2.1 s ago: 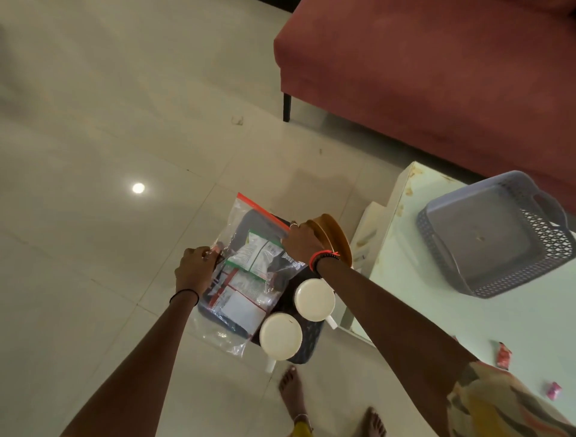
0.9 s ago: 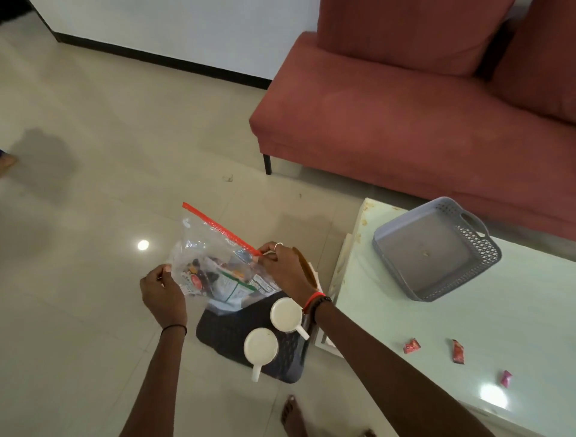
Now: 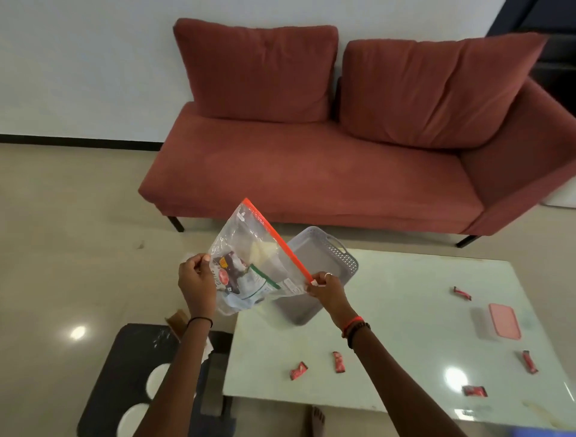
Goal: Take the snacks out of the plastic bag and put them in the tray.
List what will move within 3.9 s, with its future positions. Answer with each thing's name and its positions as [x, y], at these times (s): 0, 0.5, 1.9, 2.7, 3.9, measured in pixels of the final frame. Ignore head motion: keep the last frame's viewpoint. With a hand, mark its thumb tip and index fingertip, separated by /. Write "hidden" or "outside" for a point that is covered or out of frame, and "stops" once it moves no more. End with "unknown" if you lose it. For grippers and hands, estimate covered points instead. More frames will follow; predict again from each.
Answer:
clear zip bag with red seal: [252, 261] [305, 263] [353, 283] [351, 272] [315, 313]
green and white snack packet: [257, 284] [317, 282] [369, 287] [372, 279] hidden
brown salted peanuts packet: [227, 272] [291, 280] hidden hidden hidden
left hand: [208, 258]/[208, 257] [259, 273]/[256, 273] [366, 254]/[360, 255] [312, 287]/[305, 289] [313, 274]/[310, 289]
right hand: [309, 288]/[309, 283] [351, 254]/[350, 250] [386, 249]/[380, 258] [391, 232]/[387, 236] [346, 292]/[320, 284]

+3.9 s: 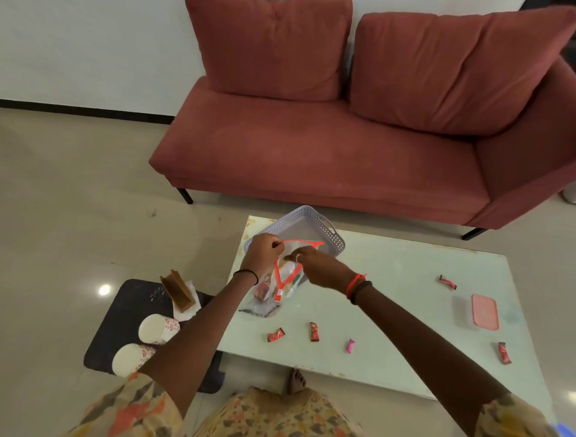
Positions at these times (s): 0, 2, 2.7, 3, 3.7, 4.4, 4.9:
clear zip bag with red seal: [277, 281] [232, 254] [217, 234] [221, 213] [224, 199] [228, 210] [250, 232]
yellow and red snack packet: hidden hidden [237, 206] [293, 180] [312, 221] [298, 211] [301, 207]
yellow and red snack packet: hidden hidden hidden [214, 209] [223, 197] [226, 207] [241, 222]
green and white snack packet: hidden [242, 242] [230, 222] [225, 212] [232, 198] [235, 207] [249, 231]
left hand: [279, 246]/[274, 259] [217, 235]/[216, 235] [204, 206]/[207, 208] [202, 193]/[206, 196] [208, 184]/[208, 182] [213, 197]/[214, 196] [239, 216]/[238, 216]
right hand: [309, 265]/[287, 256] [235, 254]/[239, 254] [247, 205]/[245, 206] [297, 188]/[294, 184] [317, 228]/[319, 230] [301, 208]/[300, 206] [255, 224]/[257, 228]

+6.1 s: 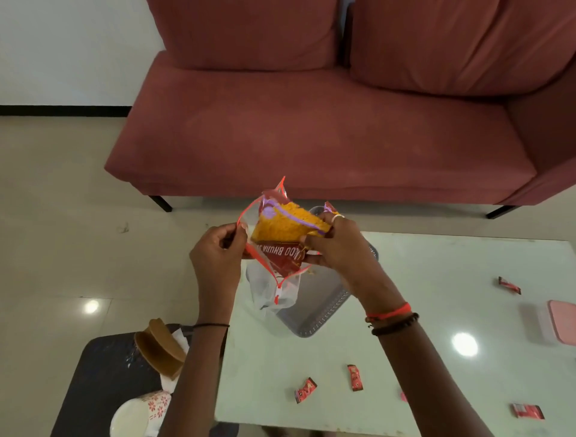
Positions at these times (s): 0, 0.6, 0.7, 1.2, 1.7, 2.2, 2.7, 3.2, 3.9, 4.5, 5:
clear zip bag with red seal: [272, 266] [266, 227] [263, 228] [257, 223] [258, 228] [263, 237] [280, 274] [323, 314] [273, 274] [246, 247] [218, 237]
yellow and red snack packet: [284, 232] [365, 236] [365, 247] [355, 246] [354, 247] [351, 246] [354, 249] stops
green and white snack packet: hidden [270, 226] [268, 223] [267, 213] [269, 218] [272, 228] [278, 272] [314, 281] [270, 274] [325, 180] [312, 229]
brown salted peanuts packet: hidden hidden hidden hidden hidden hidden hidden hidden hidden [246, 266] [225, 247]
left hand: [239, 224]/[241, 225] [238, 204]/[240, 207] [235, 203]/[237, 206] [232, 204]/[231, 202] [232, 209]/[230, 205] [236, 219]/[234, 217] [261, 255]/[258, 253] [296, 283]/[295, 279] [237, 246]/[235, 247] [222, 227]/[224, 229] [195, 227]/[198, 226]
right hand: [306, 236]/[303, 228] [377, 249]/[380, 241] [376, 259]/[376, 250] [369, 255]/[368, 249] [377, 249]/[377, 241] [359, 236]/[367, 227] [281, 264]/[271, 264] [293, 291]/[293, 284] [293, 261]/[269, 251] [335, 185]/[343, 175] [319, 228]/[327, 216]

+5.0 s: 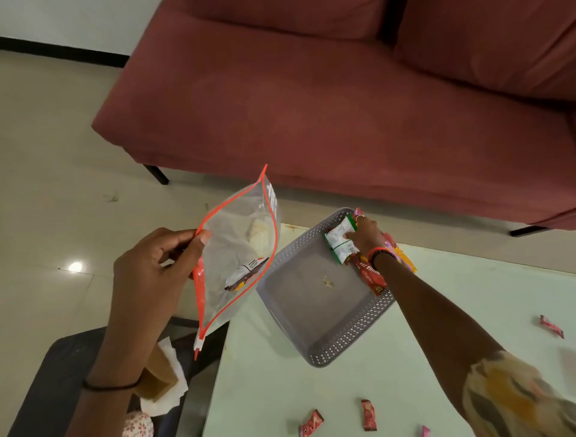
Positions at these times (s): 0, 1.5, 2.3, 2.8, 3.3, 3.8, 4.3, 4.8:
clear zip bag with red seal: [237, 257] [278, 293] [325, 353] [290, 335] [311, 336] [279, 304] [298, 286] [301, 278]
brown salted peanuts packet: [246, 274] hidden hidden [277, 306] [303, 230] [392, 205] [362, 272] [360, 274]
left hand: [206, 241]/[209, 238] [250, 283]/[249, 275] [280, 332]/[271, 313] [241, 275]/[237, 273] [246, 261]/[246, 256] [251, 260]/[248, 254] [265, 248]/[265, 243] [271, 245]/[270, 241]
right hand: [346, 236]/[356, 222] [256, 317]/[258, 301] [291, 327]/[280, 309] [310, 295]/[276, 282] [359, 254]/[355, 224] [418, 219]/[418, 216] [374, 268]/[381, 270] [377, 265]/[384, 271]

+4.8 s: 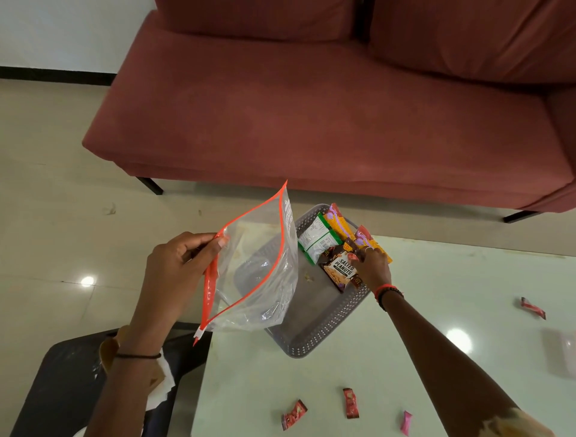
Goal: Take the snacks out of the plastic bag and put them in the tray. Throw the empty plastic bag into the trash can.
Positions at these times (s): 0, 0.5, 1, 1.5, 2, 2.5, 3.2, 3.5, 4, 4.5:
clear zip bag with red seal: [252, 268] [268, 281] [291, 321] [356, 411] outside outside outside outside outside outside
left hand: [221, 240]/[223, 236] [233, 247]/[235, 243] [242, 293]/[247, 289] [324, 404]/[335, 388] outside outside outside outside outside outside
right hand: [351, 257]/[359, 262] [322, 268]/[338, 229] [321, 305]/[313, 289] [360, 371]/[345, 363] outside outside outside outside outside outside

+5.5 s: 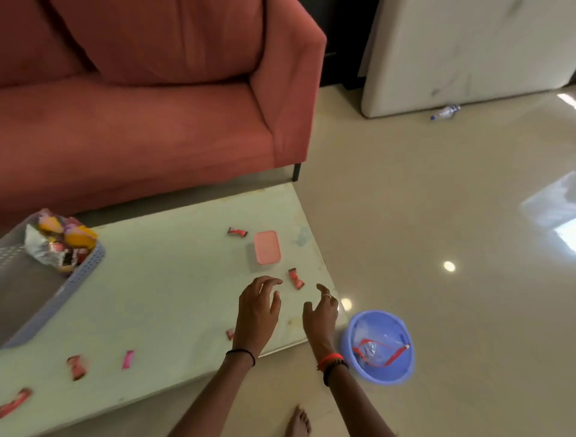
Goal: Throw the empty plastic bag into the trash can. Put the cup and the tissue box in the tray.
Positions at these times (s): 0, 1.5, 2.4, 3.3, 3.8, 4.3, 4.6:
white mug with red flowers: outside outside outside outside outside [2, 265] [24, 262]
white mug with red flowers: outside outside outside outside outside [1, 288] [16, 289]
left hand: [276, 293]/[281, 282] outside outside outside outside outside [4, 275]/outside
right hand: [310, 307]/[317, 288] outside outside outside outside outside/[16, 269] outside/[31, 270]

